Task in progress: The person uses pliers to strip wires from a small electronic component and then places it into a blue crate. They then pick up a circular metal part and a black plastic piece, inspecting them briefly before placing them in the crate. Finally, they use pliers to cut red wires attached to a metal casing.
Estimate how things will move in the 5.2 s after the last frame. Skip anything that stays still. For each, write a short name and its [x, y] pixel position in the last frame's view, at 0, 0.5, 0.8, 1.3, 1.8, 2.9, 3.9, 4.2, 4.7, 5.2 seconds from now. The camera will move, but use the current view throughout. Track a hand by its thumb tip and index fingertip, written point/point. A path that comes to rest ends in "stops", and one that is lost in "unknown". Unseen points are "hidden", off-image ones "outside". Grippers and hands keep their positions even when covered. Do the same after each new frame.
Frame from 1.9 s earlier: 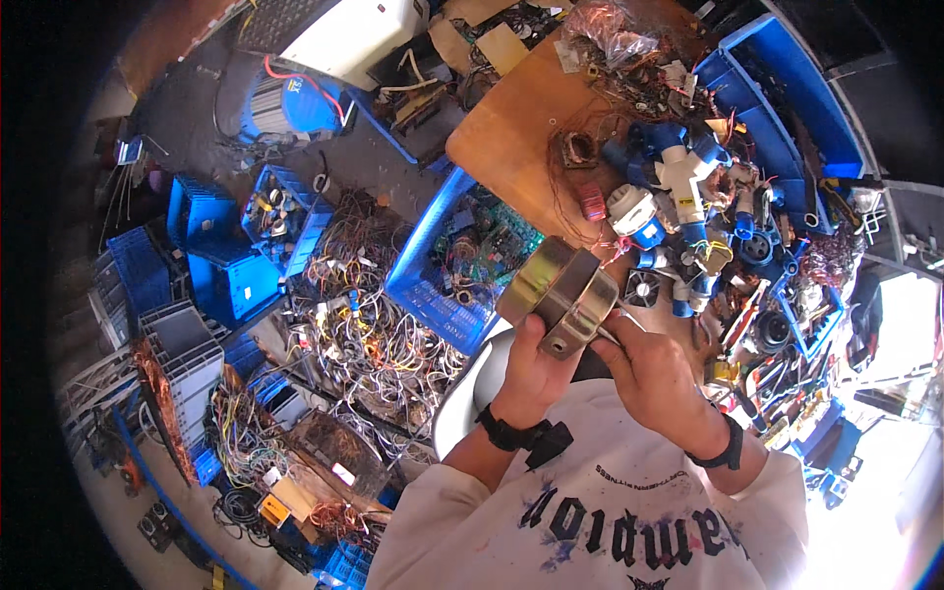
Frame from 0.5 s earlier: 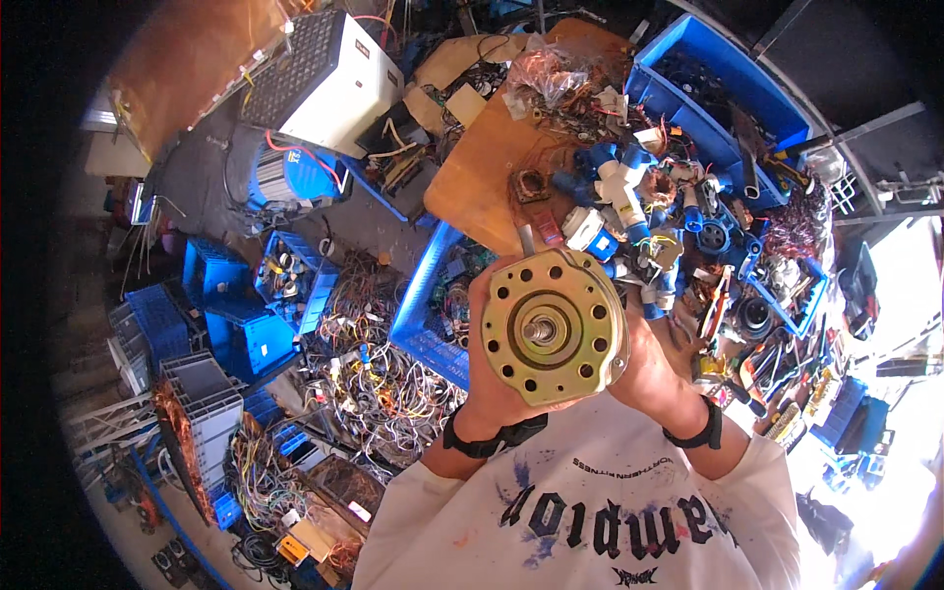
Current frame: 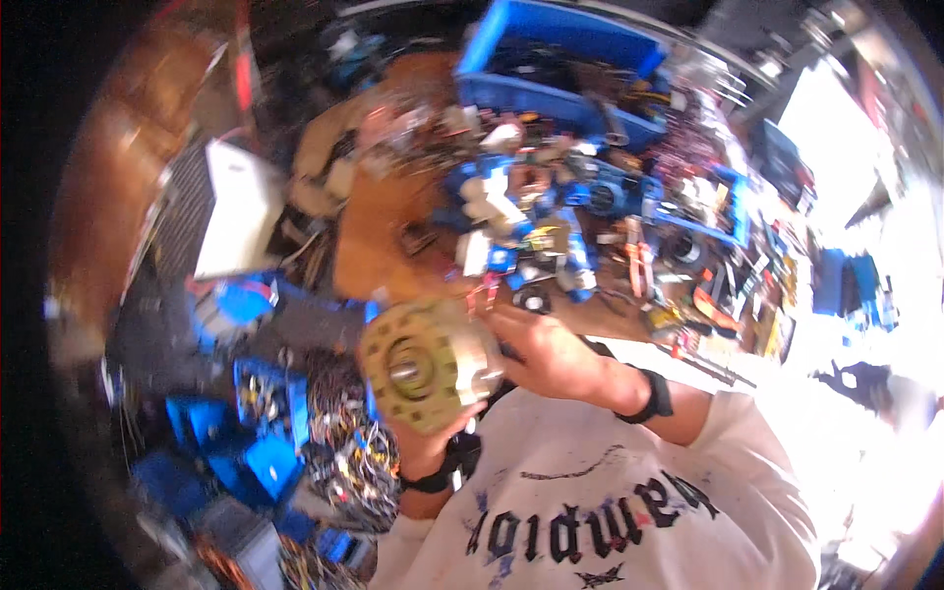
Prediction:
round brass-colored motor: [428, 364] [442, 321] [468, 304] [449, 321] [474, 296] [548, 318] [549, 318] [559, 324] [560, 322] [553, 318]
green-handled screwdriver: hidden [663, 279] [663, 279] [652, 273] [739, 242] [849, 310] [830, 302] [829, 296] [832, 297] [857, 326]
left hand: [469, 409]/[415, 348] [453, 351]/[422, 299] [481, 335]/[443, 277] [459, 351]/[424, 299] [495, 332]/[452, 266] [583, 394]/[507, 249] [585, 376]/[514, 251] [594, 385]/[524, 258] [585, 384]/[513, 257] [581, 383]/[514, 258]
right hand: [491, 364]/[480, 333] [614, 333]/[614, 326] [625, 308]/[626, 304] [638, 289]/[649, 275] [727, 237]/[732, 237] [905, 360]/[863, 218] [763, 355]/[812, 209] [771, 337]/[818, 207] [744, 352]/[812, 203] [835, 393]/[804, 208]

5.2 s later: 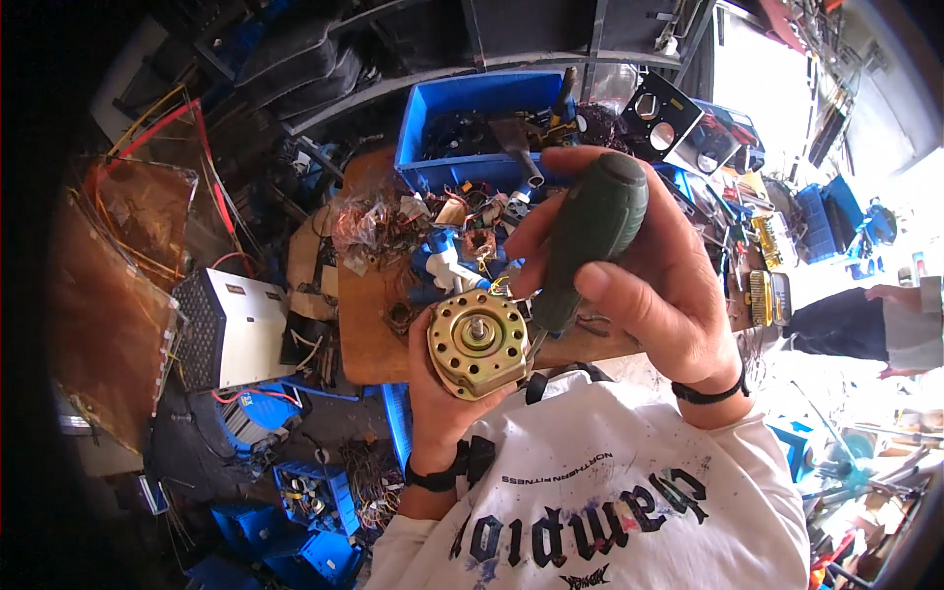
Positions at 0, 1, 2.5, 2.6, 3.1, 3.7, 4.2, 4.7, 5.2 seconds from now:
round brass-colored motor: [478, 342] hidden [475, 343] [480, 344] [480, 345] [462, 349] [428, 350] [391, 419] [447, 447]
green-handled screwdriver: [588, 240] [572, 228] [556, 219] [562, 214] [550, 219] [552, 224] [535, 215] [584, 222] hidden
right hand: [574, 305]/[547, 179] [581, 261]/[573, 123] [560, 273]/[548, 107] [535, 269]/[548, 111] [548, 277]/[559, 89] [546, 281]/[579, 93] [530, 253]/[553, 139] [591, 235]/[593, 216] [576, 275]/[578, 254]

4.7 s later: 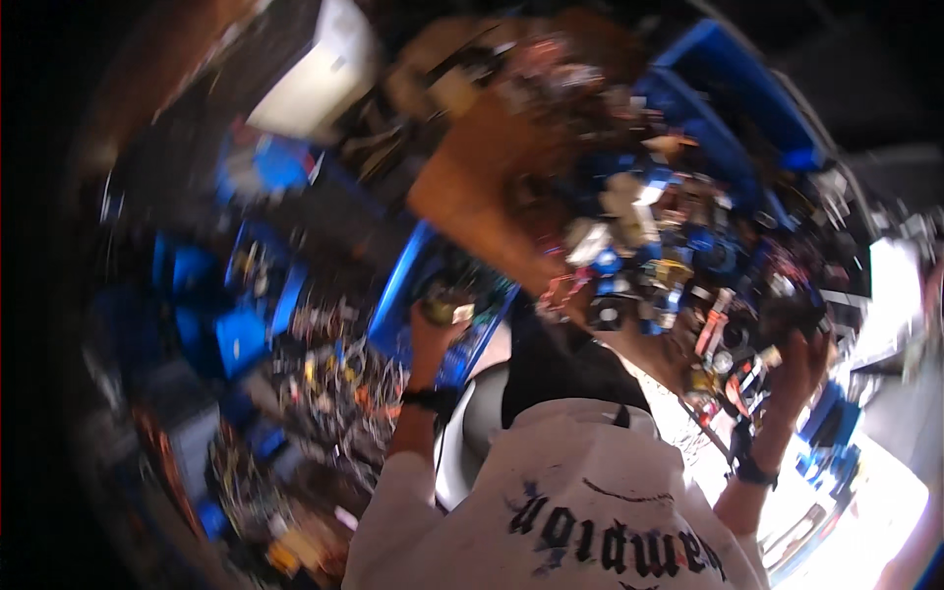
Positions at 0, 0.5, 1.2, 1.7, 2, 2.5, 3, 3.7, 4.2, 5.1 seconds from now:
round brass-colored motor: [444, 302] [435, 329] [446, 332] stops
rusty motor stator with wire lead: hidden hidden [426, 334] [425, 333] [423, 332] [429, 332] [419, 304] [440, 291] [452, 282] [440, 297]
left hand: [465, 324]/[427, 299] [460, 347]/[437, 354] [470, 342]/[449, 354] [446, 336]/[445, 335] [436, 333]/[440, 336] [434, 353]/[438, 355] [417, 344]/[419, 341] [417, 339]/[428, 337] [422, 333]/[434, 331] [391, 343]/[405, 338]
right hand: [796, 335]/[803, 319] [709, 308]/[722, 292] [687, 287]/[696, 274] [689, 280]/[698, 267] [697, 276]/[706, 264] [744, 275]/[751, 261] [805, 295]/[803, 280] [762, 303]/[755, 298] [754, 304]/[747, 297] [741, 313]/[747, 306]

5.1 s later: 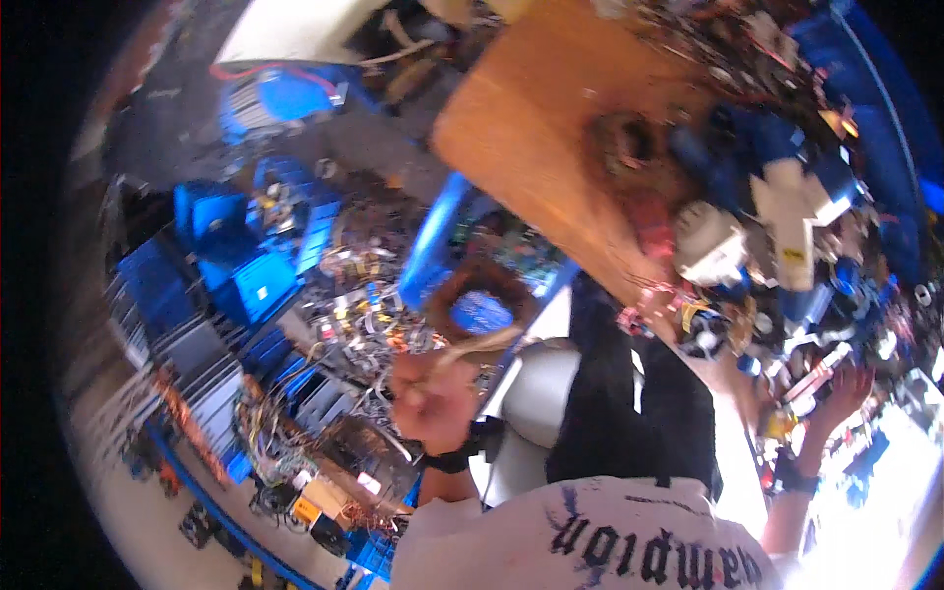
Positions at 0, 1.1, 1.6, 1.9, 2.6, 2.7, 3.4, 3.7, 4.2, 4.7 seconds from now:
rusty motor stator with wire lead: [479, 307] [473, 274] [460, 278] hidden hidden hidden hidden hidden hidden hidden
left hand: [394, 395]/[417, 382] [475, 292]/[475, 291] [472, 295]/[472, 292] [475, 303]/[472, 300] [483, 312]/[484, 315] [472, 313]/[472, 314] [476, 343]/[477, 324] [483, 350]/[480, 332] [880, 455]/[912, 415] unknown
right hand: [847, 375]/[854, 364] [808, 381]/[820, 374] [803, 362]/[816, 350] [800, 370]/[815, 355] [839, 420]/[845, 410] [866, 430]/[870, 418] [940, 345]/[937, 344] unknown

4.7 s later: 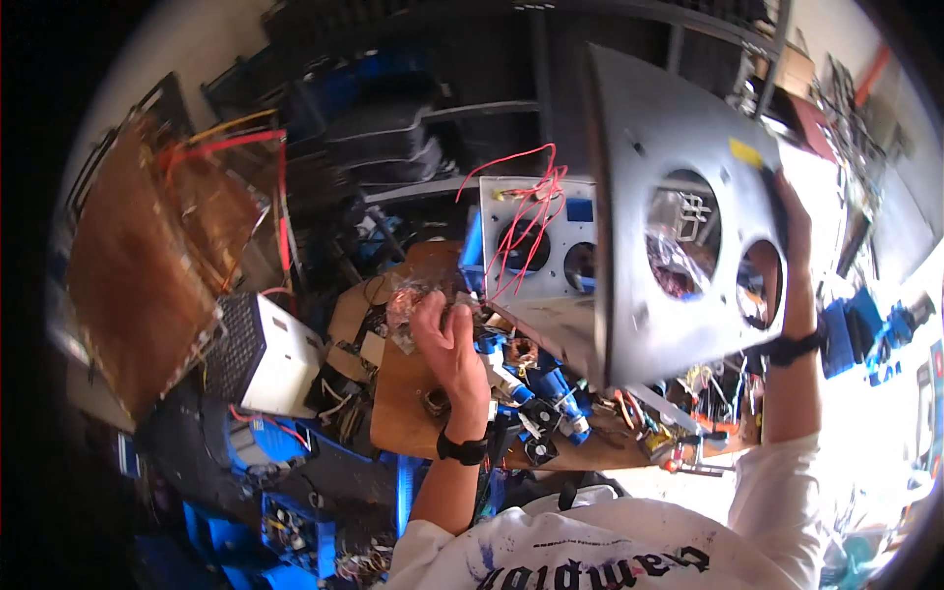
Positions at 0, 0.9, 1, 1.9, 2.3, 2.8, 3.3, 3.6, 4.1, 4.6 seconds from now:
metal casing with black panels and red wires: [627, 258] [542, 347] [534, 336] [461, 305] [451, 320] [489, 329] [531, 335] [534, 342] [539, 339] [541, 341]
left hand: [468, 306]/[440, 286] [427, 261]/[445, 251] [420, 263]/[435, 252] [426, 354]/[414, 315] [434, 367]/[421, 327] [441, 368]/[423, 346] [422, 370]/[416, 355] [431, 370]/[418, 355] [428, 362]/[417, 353] [432, 375]/[422, 358]
right hand: [779, 173]/[760, 165] [732, 300]/[717, 279] [725, 294]/[709, 283] [483, 342]/[476, 311] [479, 323]/[469, 326] [467, 341]/[468, 348] [459, 336]/[453, 339] [456, 351]/[445, 356] [453, 356]/[449, 346] [468, 353]/[465, 346]

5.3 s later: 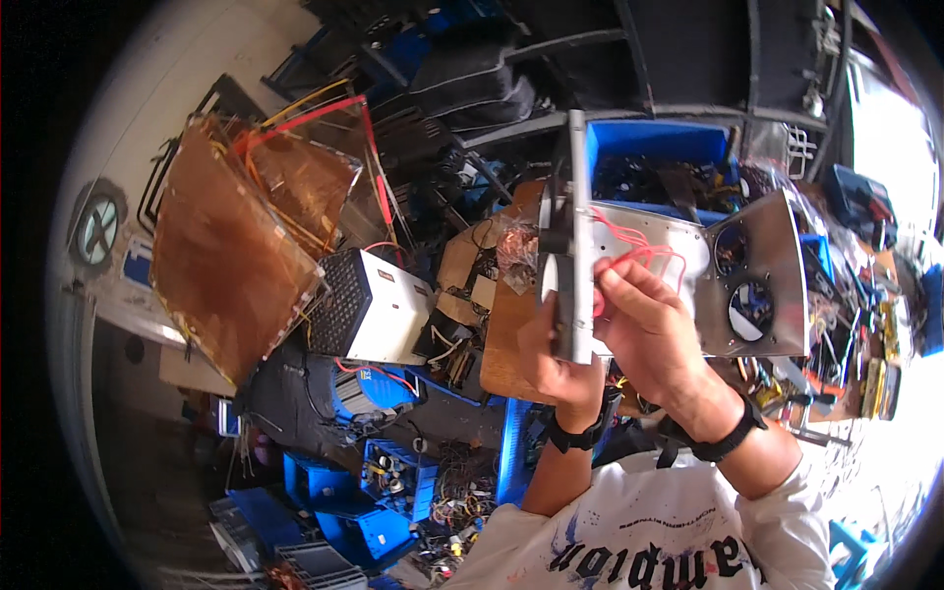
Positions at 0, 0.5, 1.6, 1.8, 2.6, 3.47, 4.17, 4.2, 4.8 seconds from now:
metal casing with black panels and red wires: [664, 265] [613, 260] [606, 307] [579, 303] [549, 317] [575, 294] [651, 275] [651, 275] [642, 276]
orange-handled pliers: hidden hidden [755, 347] [755, 347] [741, 339] [751, 316] [714, 308] [709, 308] [669, 320]
left hand: [560, 315]/[550, 294] [586, 311]/[556, 288] [478, 300]/[481, 303] [465, 307]/[457, 300] [435, 325]/[428, 318] [485, 302]/[478, 296] [595, 301]/[587, 301] [595, 302]/[588, 302] [608, 328]/[602, 322]
right hand: [614, 272]/[602, 271] [614, 292]/[602, 284] [727, 385]/[718, 384] [736, 377]/[734, 375] [733, 349]/[738, 357] [743, 336]/[745, 339] [697, 359]/[698, 342] [693, 361]/[693, 345] [666, 375]/[677, 375]

